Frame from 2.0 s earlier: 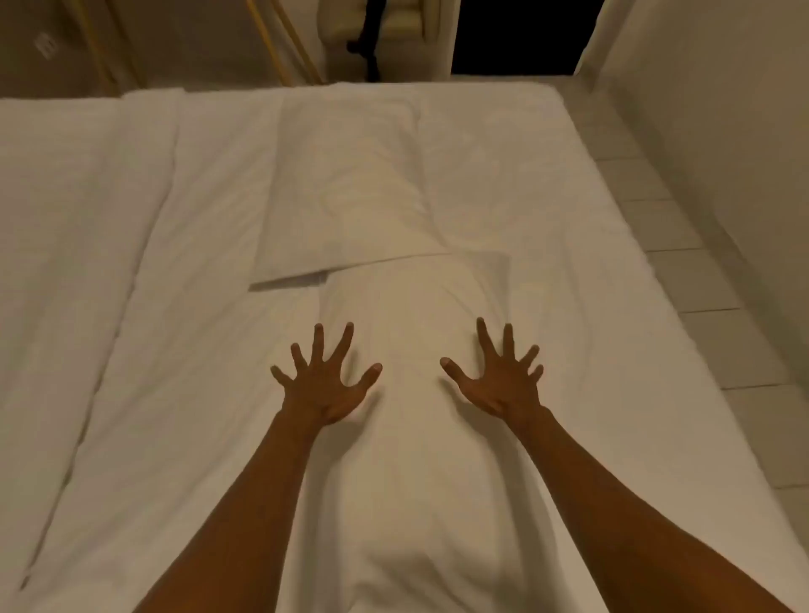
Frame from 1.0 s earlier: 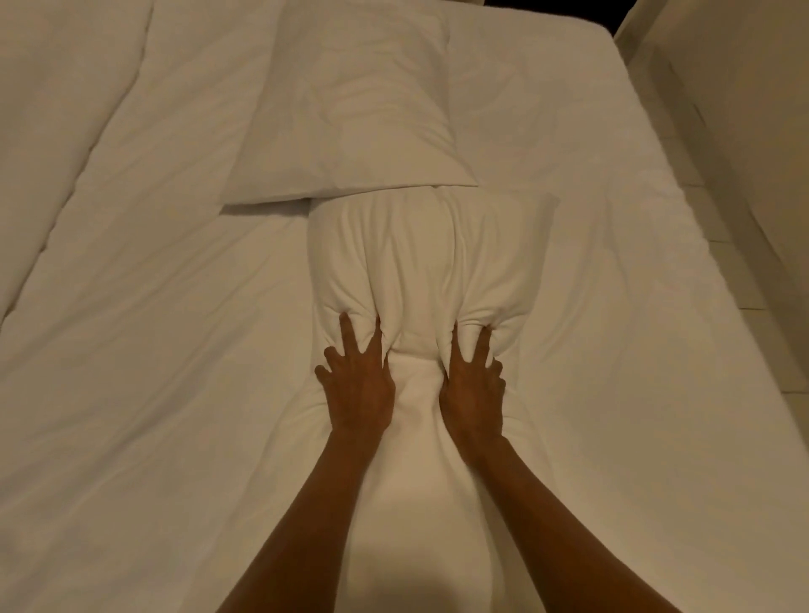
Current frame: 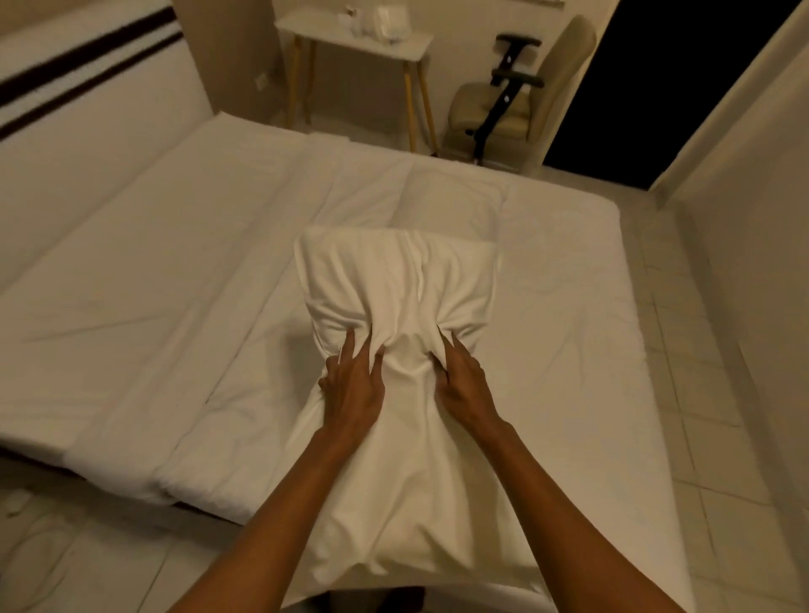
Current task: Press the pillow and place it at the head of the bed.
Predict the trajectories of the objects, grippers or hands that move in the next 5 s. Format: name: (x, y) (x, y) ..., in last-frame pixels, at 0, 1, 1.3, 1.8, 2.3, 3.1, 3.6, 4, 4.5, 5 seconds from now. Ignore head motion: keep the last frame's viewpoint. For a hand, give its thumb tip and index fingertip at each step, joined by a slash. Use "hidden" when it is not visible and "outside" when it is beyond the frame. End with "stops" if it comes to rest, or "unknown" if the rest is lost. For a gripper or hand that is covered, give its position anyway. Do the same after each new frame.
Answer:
white pillow: (407, 404) (40, 379) (8, 350) outside (14, 254) (97, 270) (94, 278) (106, 283) stops
left hand: (378, 352)/(370, 332) outside outside outside outside (50, 230)/(51, 214) (37, 247)/(17, 231) (27, 256)/(13, 243) (20, 279)/(10, 266) (9, 314)/outside
right hand: (446, 362)/(440, 326) outside/(5, 222) outside outside outside (87, 233)/(100, 221) (80, 246)/(105, 224) (84, 247)/(103, 228) (59, 274)/(78, 252) (47, 300)/(76, 281)

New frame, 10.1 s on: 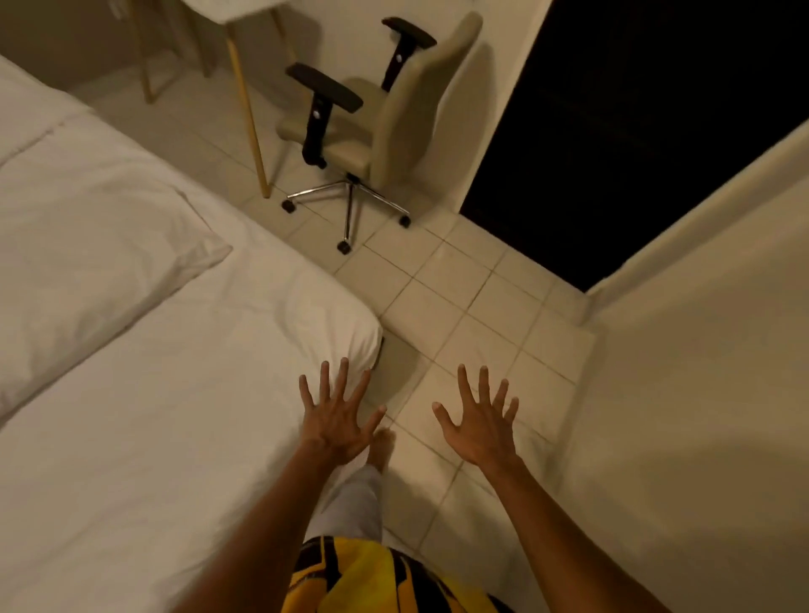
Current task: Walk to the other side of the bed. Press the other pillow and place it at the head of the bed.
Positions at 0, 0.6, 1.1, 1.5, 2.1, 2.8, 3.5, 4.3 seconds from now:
white pillow: (89, 284) (89, 284) (89, 284) (89, 284) (89, 284) (89, 284) (89, 284) (63, 296)
left hand: (383, 397)/(366, 357) (383, 233)/(355, 211) (346, 163)/(310, 155) (270, 124)/(232, 122) (134, 125)/(90, 138) (24, 215)/outside (51, 278)/(27, 315) (47, 284)/(28, 319)
right hand: (438, 396)/(466, 360) (417, 239)/(425, 209) (371, 159)/(361, 135) (288, 111)/(274, 89) (136, 99)/(96, 84) (21, 187)/outside (50, 276)/outside (53, 281)/outside

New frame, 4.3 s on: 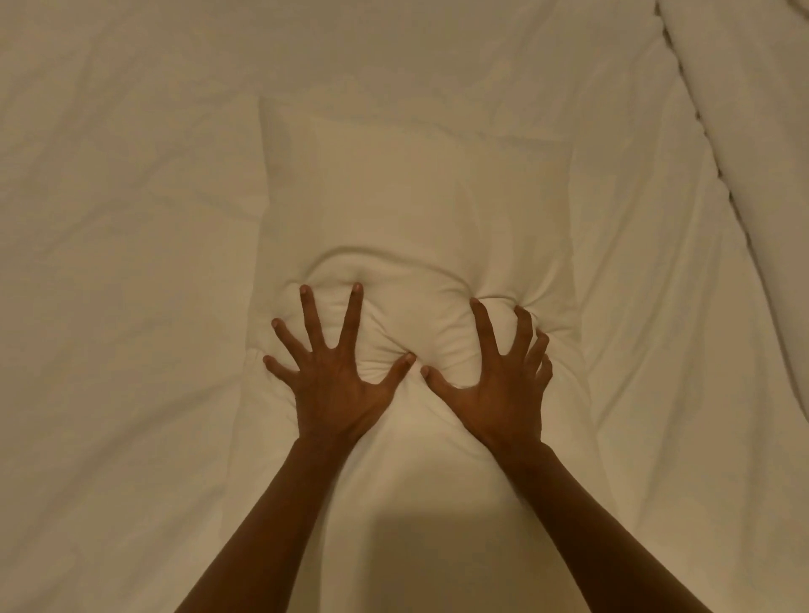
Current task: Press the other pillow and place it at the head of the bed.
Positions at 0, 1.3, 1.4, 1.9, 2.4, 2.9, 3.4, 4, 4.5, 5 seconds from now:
white pillow: (417, 360) (419, 376) (415, 389) (440, 440) hidden hidden hidden hidden hidden hidden
left hand: (415, 356)/(354, 290) (396, 354)/(372, 319) (394, 357)/(374, 324) (367, 332)/(361, 288) unknown
right hand: (423, 367)/(482, 304) (429, 350)/(459, 329) (432, 353)/(456, 333) (467, 335)/(522, 280) unknown

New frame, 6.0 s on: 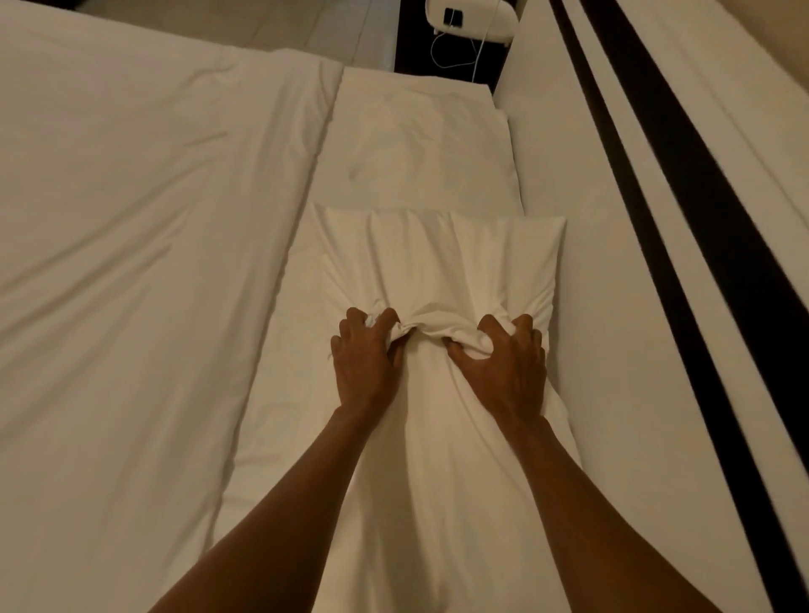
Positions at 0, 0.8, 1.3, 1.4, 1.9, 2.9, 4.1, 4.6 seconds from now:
white pillow: (436, 386) (447, 398) (422, 425) (424, 436) (420, 425) stops
left hand: (400, 331)/(392, 328) (403, 333)/(389, 336) (384, 399)/(366, 371) (382, 416)/(361, 379) (361, 468)/(329, 425) outside/(284, 587) (395, 540)/(371, 489) (386, 475)/(365, 430)
right hand: (449, 345)/(482, 340) (461, 351)/(496, 357) (446, 412)/(475, 390) (449, 421)/(477, 391) (468, 473)/(512, 436) outside/(528, 599) (457, 526)/(505, 488) (462, 493)/(508, 457)

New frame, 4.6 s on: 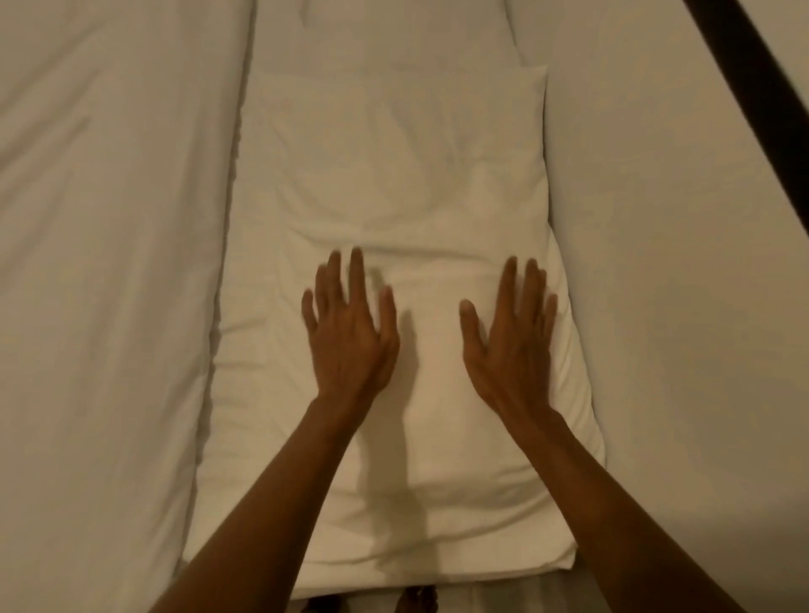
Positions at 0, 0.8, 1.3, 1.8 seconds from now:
left hand: (383, 292)/(353, 254) (377, 189)/(358, 157) (395, 150)/(375, 112) (401, 161)/(381, 122)
right hand: (469, 303)/(516, 265) (462, 207)/(482, 170) (445, 152)/(467, 116) (446, 162)/(466, 126)

